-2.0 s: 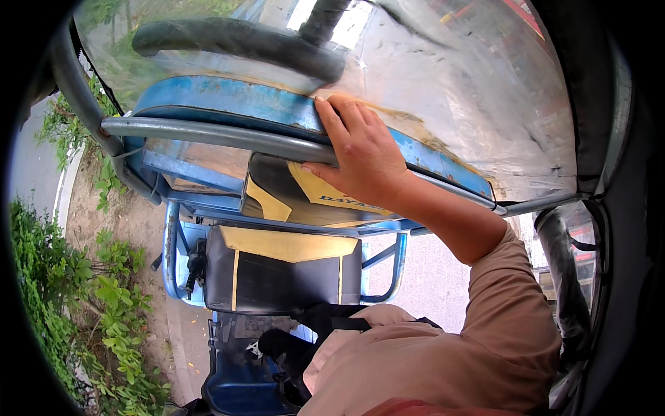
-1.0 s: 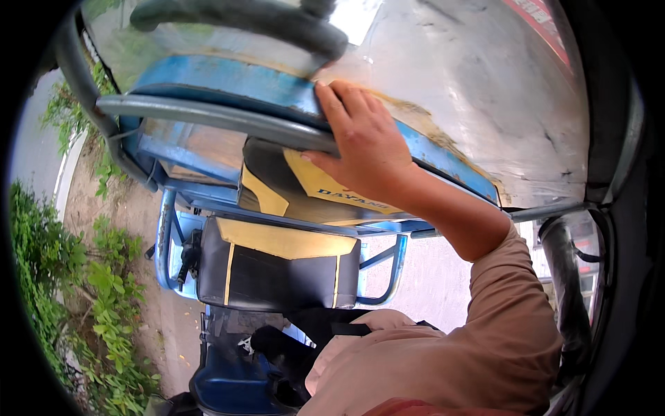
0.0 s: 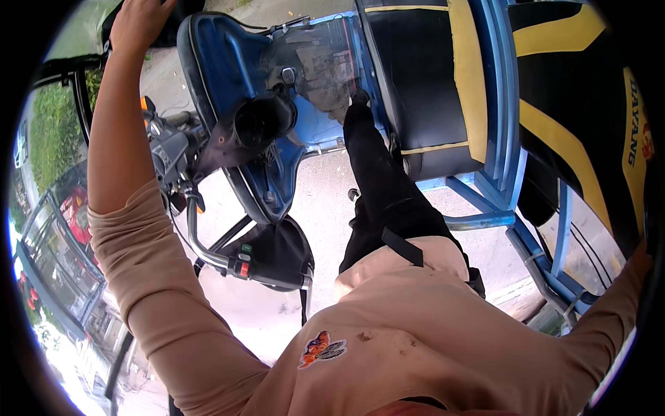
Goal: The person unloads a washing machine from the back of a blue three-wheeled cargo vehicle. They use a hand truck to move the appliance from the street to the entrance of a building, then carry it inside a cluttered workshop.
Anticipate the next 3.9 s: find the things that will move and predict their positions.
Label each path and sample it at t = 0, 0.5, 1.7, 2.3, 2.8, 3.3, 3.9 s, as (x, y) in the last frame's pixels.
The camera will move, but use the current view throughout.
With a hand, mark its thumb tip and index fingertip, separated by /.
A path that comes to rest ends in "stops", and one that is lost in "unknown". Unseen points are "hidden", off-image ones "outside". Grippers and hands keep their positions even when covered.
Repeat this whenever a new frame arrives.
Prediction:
silver washing machine: hidden hidden (607, 106) (607, 106) (607, 106) (619, 108) (617, 120)
left hand: outside (356, 277)/(366, 275) (528, 222)/(527, 217) (609, 181)/(606, 179) (640, 147)/(641, 143) (638, 151)/(639, 148) (631, 160)/(632, 155)

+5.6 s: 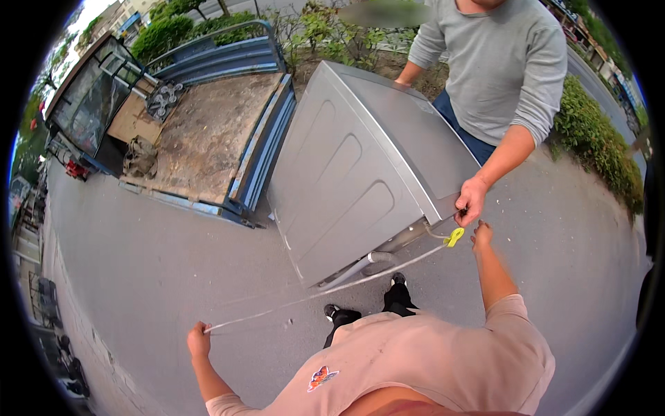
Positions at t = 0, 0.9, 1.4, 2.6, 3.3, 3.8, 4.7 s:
grey power cord: (332, 290) (408, 212) (358, 58) (315, 147) stops
left hand: (209, 331)/(205, 334) (278, 286)/(251, 284) (253, 4)/outside (154, 235)/(159, 228) (30, 231)/(28, 230) (36, 200)/(34, 197) (97, 101)/(100, 99)
right hand: (473, 221)/(471, 225) (441, 307)/(473, 269) (412, 320)/(431, 297) (195, 281)/(203, 265) (121, 227)/(121, 214) (110, 204)/(112, 196) (119, 222)/(125, 223)

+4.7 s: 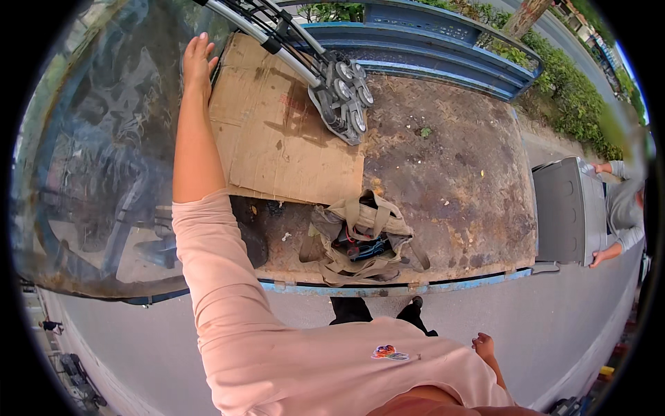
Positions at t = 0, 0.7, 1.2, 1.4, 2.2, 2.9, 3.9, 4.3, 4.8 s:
folding hand truck: (301, 60) (342, 37) (545, 111) (620, 226) (564, 380) (584, 354) (616, 309) stops
left hand: (204, 34)/(201, 37) outside (579, 48)/(560, 46) unknown
right hand: (475, 340)/(478, 333) (439, 392)/(443, 389) (423, 400)/(424, 399) (459, 380)/(460, 378) unknown

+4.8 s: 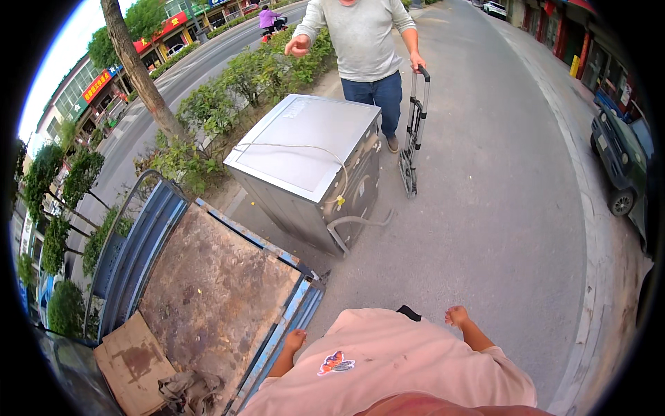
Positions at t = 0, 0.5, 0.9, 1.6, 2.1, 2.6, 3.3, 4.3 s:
left hand: (306, 331)/(307, 333) (306, 310)/(306, 313) (304, 313)/(304, 316) (306, 331)/(305, 332) (304, 332)/(305, 333) (306, 328)/(306, 330) (309, 323)/(309, 324) (321, 355)/(319, 354)
right hand: (448, 311)/(447, 312) (440, 301)/(438, 301) (444, 307)/(443, 307) (441, 308)/(440, 308) (433, 311)/(432, 309) (436, 320)/(435, 319) (441, 316)/(441, 315) (461, 292)/(460, 293)

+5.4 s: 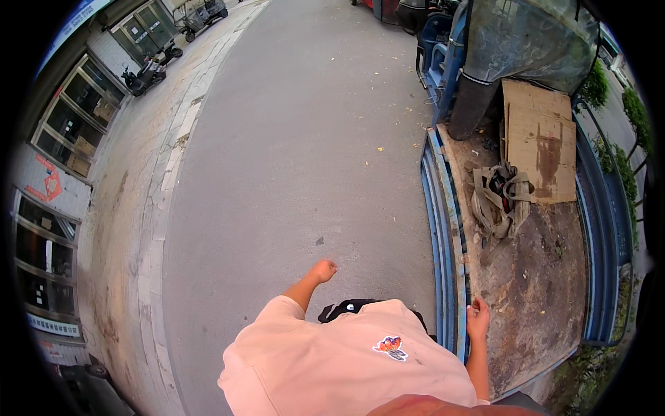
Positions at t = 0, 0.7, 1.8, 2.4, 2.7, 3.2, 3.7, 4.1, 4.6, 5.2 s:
left hand: (335, 270)/(333, 268) (360, 254)/(357, 252) (451, 256)/(451, 255) (445, 359)/(444, 356) (456, 370)/(454, 367) (459, 377)/(457, 374) (459, 376)/(458, 372) (454, 373)/(453, 371) (454, 373)/(452, 371) (453, 384)/(453, 381)
right hand: (469, 308)/(475, 299) (468, 200)/(474, 185) (414, 366)/(418, 369) outside outside outside stops

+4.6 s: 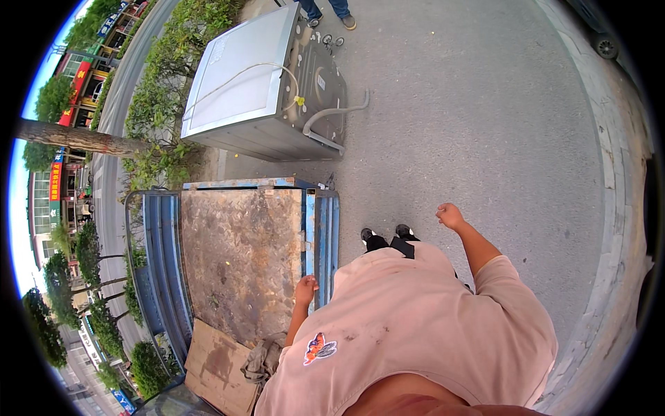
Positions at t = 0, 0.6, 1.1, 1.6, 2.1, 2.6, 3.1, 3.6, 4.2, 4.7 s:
grey power cord: (256, 64) (256, 64) (256, 64) (256, 64) (256, 64) (256, 64) (256, 64) (256, 64) (256, 64) (254, 82)
left hand: (314, 278)/(316, 276) (314, 264)/(314, 264) (312, 273)/(314, 274) (313, 270)/(315, 271) (315, 270)/(317, 270) (318, 274)/(320, 274) (320, 267)/(322, 268) (314, 243)/(317, 244) (250, 125)/(243, 121) (259, 106)/(257, 104)
right hand: (437, 214)/(440, 209) (588, 347)/(596, 373) unknown

